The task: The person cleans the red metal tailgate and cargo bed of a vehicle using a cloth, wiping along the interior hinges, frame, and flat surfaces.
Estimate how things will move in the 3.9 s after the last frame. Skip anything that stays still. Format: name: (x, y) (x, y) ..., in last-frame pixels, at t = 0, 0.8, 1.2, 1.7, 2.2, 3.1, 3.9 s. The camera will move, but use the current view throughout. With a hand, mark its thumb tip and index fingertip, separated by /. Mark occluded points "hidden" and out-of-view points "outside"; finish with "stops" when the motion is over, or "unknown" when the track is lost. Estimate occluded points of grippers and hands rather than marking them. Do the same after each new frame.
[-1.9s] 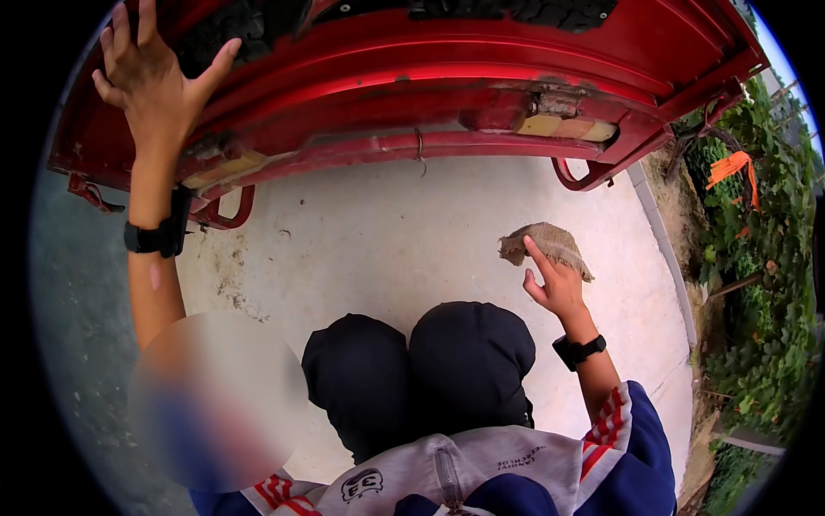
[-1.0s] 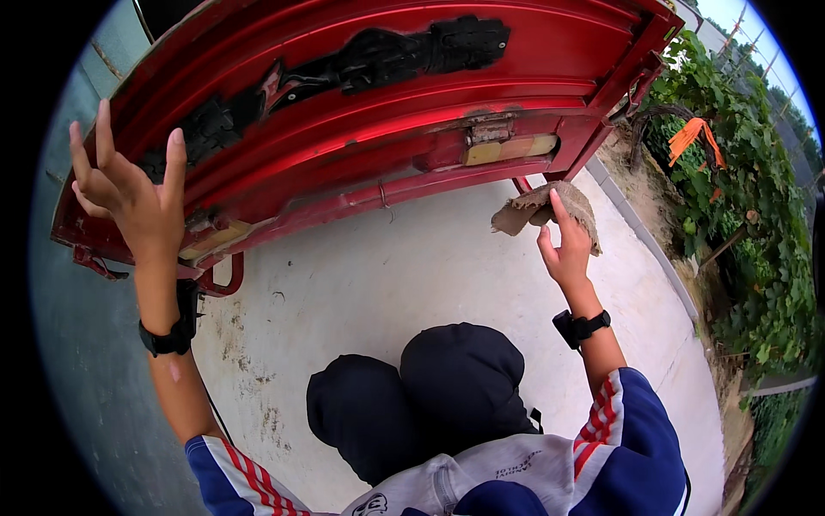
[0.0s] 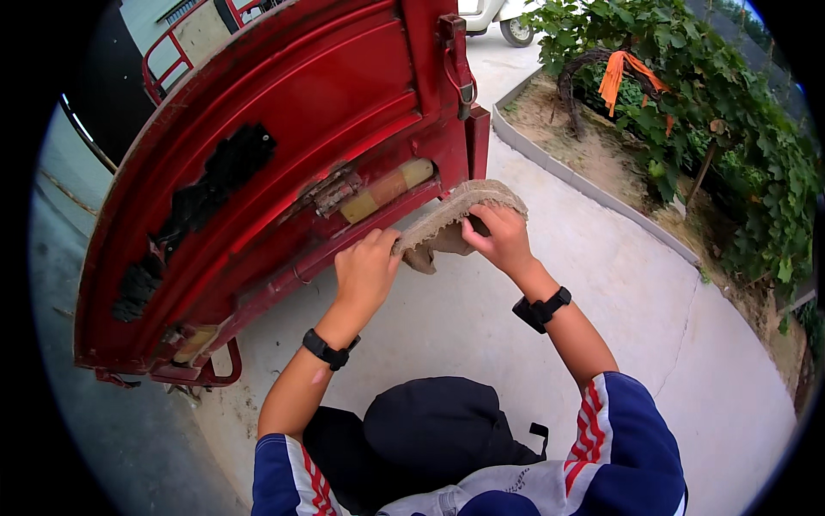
brown frayed cloth: (458, 214) (429, 143) (442, 188) (414, 207) (316, 265) (261, 305) (186, 354)
left hand: (397, 251)/(395, 235) (399, 197)/(401, 158) unknown
right hand: (470, 220)/(470, 209) (414, 164)/(422, 155) (423, 201)/(427, 186) (397, 235)/(394, 215) (316, 295)/(315, 278) (279, 326)/(274, 314) (210, 358)/(202, 365)

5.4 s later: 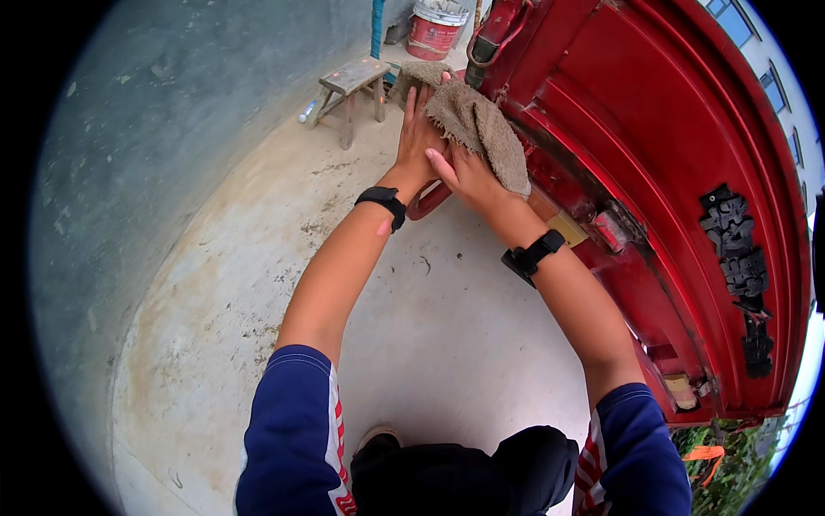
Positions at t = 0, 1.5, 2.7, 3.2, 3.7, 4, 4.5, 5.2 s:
brown frayed cloth: (472, 120) (588, 282) (594, 257) (656, 343) (649, 371) (638, 357) stops
left hand: (468, 135)/(462, 82) (538, 314)/(566, 272) (585, 279)/(600, 243) (638, 362)/(677, 348) (609, 385)/(646, 361) (597, 368)/(629, 341) (608, 361)/(635, 343) (610, 357)/(634, 343)
right hand: (428, 153)/(444, 103) (556, 308)/(572, 278) (586, 319)/(611, 301) (635, 378)/(639, 370) (644, 374)/(666, 364) (632, 356)/(664, 351) (628, 372)/(657, 366) (636, 376)/(648, 371)

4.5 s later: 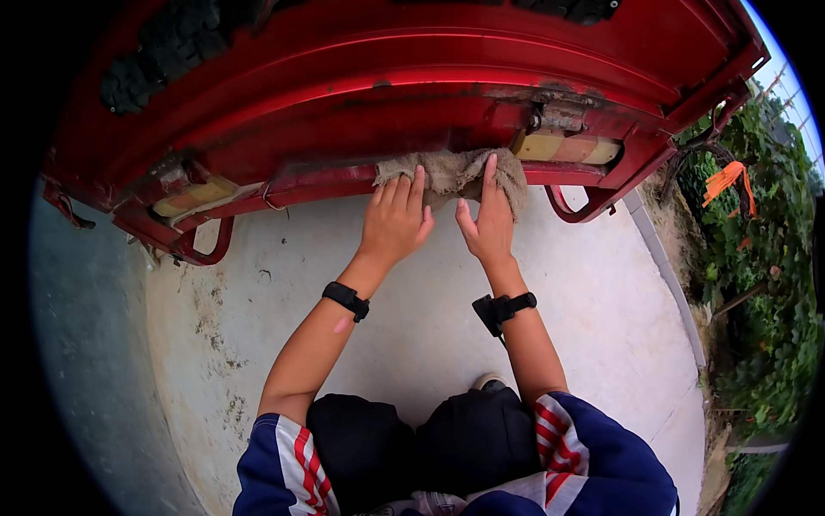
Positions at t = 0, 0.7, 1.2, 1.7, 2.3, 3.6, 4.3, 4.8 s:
brown frayed cloth: (454, 174) (460, 174) (444, 184) (458, 180) (522, 179) (366, 185) (256, 195) (252, 202)
left hand: (424, 209)/(420, 167) (418, 205)/(418, 169) (410, 204)/(409, 168) (404, 206)/(401, 174) (473, 230)/(484, 176) (352, 217)/(322, 174) (270, 227)/(245, 195) (261, 233)/(241, 201)
right hand: (461, 198)/(490, 158) (482, 191)/(498, 170) (449, 219)/(460, 170) (489, 209)/(499, 164) (550, 201)/(562, 168) (381, 220)/(385, 172) (282, 223)/(262, 186) (260, 233)/(255, 214)

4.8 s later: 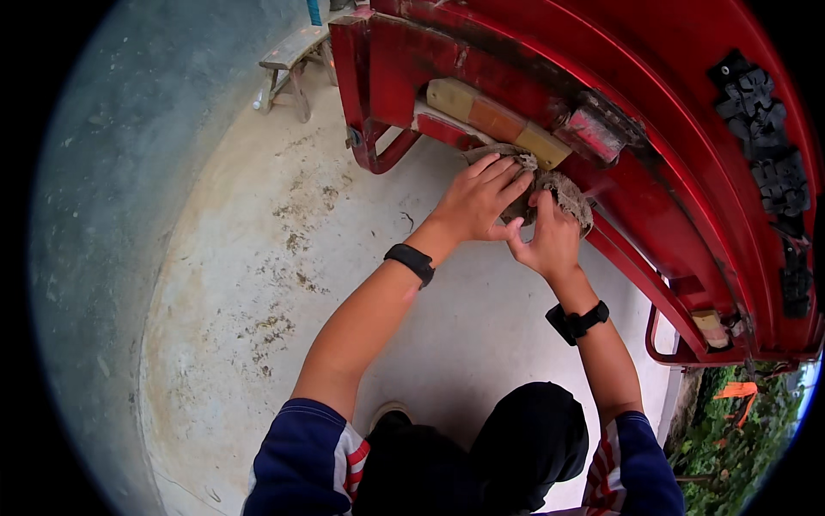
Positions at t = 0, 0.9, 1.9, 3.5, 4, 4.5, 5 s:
brown frayed cloth: (539, 187) (477, 152) (549, 208) (475, 289) (492, 240) (530, 137) (460, 102)
left hand: (518, 218)/(527, 174) (455, 170)/(451, 128) (502, 217)/(495, 174) (447, 309)/(445, 277) (454, 251)/(456, 224) (521, 179)/(530, 142) (465, 132)/(454, 95)
right hand: (519, 218)/(531, 199) (459, 201)/(462, 179) (562, 252)/(572, 230) (495, 292)/(495, 275) (532, 251)/(535, 224) (520, 180)/(528, 151) (472, 145)/(465, 114)

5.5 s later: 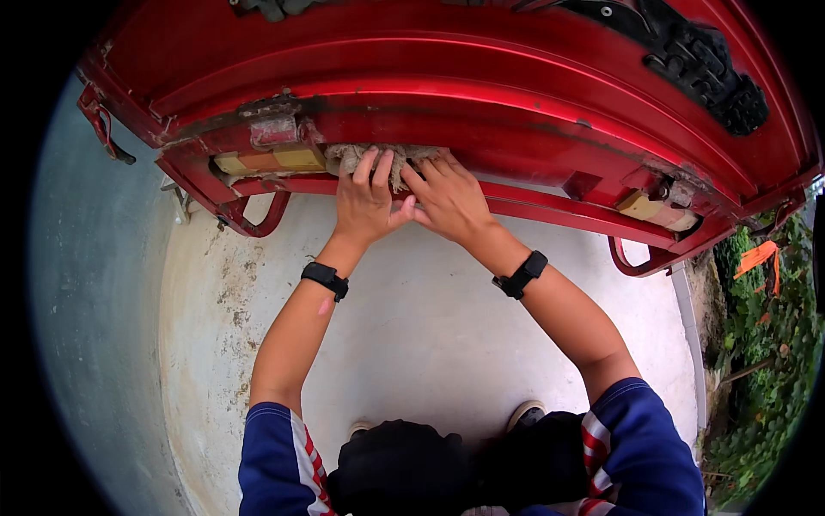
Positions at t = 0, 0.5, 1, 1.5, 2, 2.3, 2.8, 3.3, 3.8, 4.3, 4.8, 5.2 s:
brown frayed cloth: (387, 161) (374, 167) (423, 164) (538, 176) (531, 175) (544, 177) (608, 196) (631, 227) (642, 212) (652, 227) (589, 210) (684, 205)
left hand: (406, 192)/(386, 154) (390, 199)/(364, 170) (428, 193)/(422, 155) (506, 207)/(527, 164) (509, 225)/(523, 182) (521, 210)/(538, 171) (583, 237)/(605, 194) (605, 269)/(637, 239) (617, 237)/(641, 216) (631, 250)/(654, 234) (569, 246)/(590, 222) (650, 254)/(680, 235)
right hand: (406, 195)/(402, 169) (390, 213)/(388, 182) (439, 199)/(447, 162) (529, 197)/(549, 165) (524, 221)/(547, 184) (540, 211)/(563, 176) (599, 231)/(623, 198) (622, 251)/(646, 228) (630, 236)/(655, 217) (634, 248)/(653, 234) (579, 248)/(605, 219) (679, 248)/(682, 210)

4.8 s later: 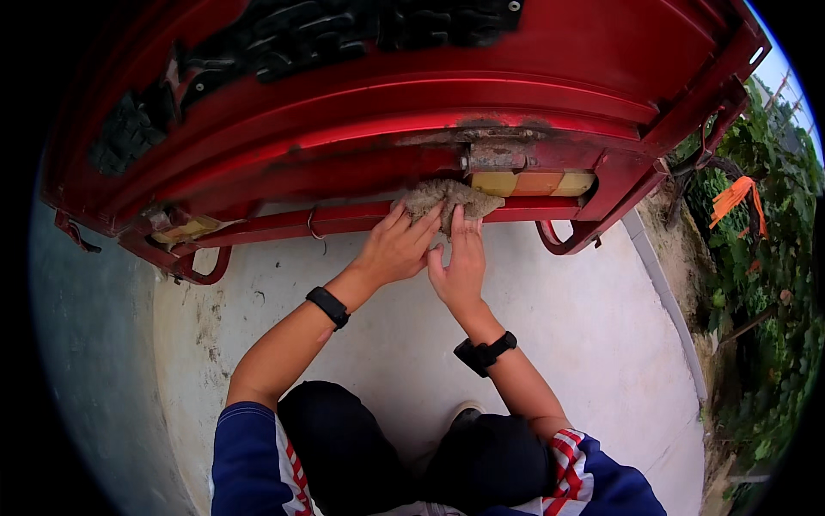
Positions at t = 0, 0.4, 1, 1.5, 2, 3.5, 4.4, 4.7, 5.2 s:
brown frayed cloth: (447, 200) (549, 160) (516, 168) (549, 219) (429, 187) hidden hidden hidden (414, 380)
red metal tailgate: (342, 71) (342, 71) (342, 71) (342, 71) (342, 71) (277, 352) (328, 339) (331, 334) (329, 328)
left hand: (435, 242)/(448, 212) (518, 230)/(549, 198) (493, 242)/(524, 200) (497, 277)/(536, 243) (329, 315)/(365, 251) (246, 445)/(240, 442) (324, 382)/(324, 380) (329, 368)/(330, 366) (321, 405)/(323, 392)
right hand: (447, 241)/(468, 204) (546, 215)/(557, 165) (494, 215)/(529, 172) (510, 244)/(560, 217) (468, 220)/(468, 189) (513, 470)/(512, 448) (468, 376)/(469, 370) (466, 357)/(465, 354) (419, 385)/(418, 376)

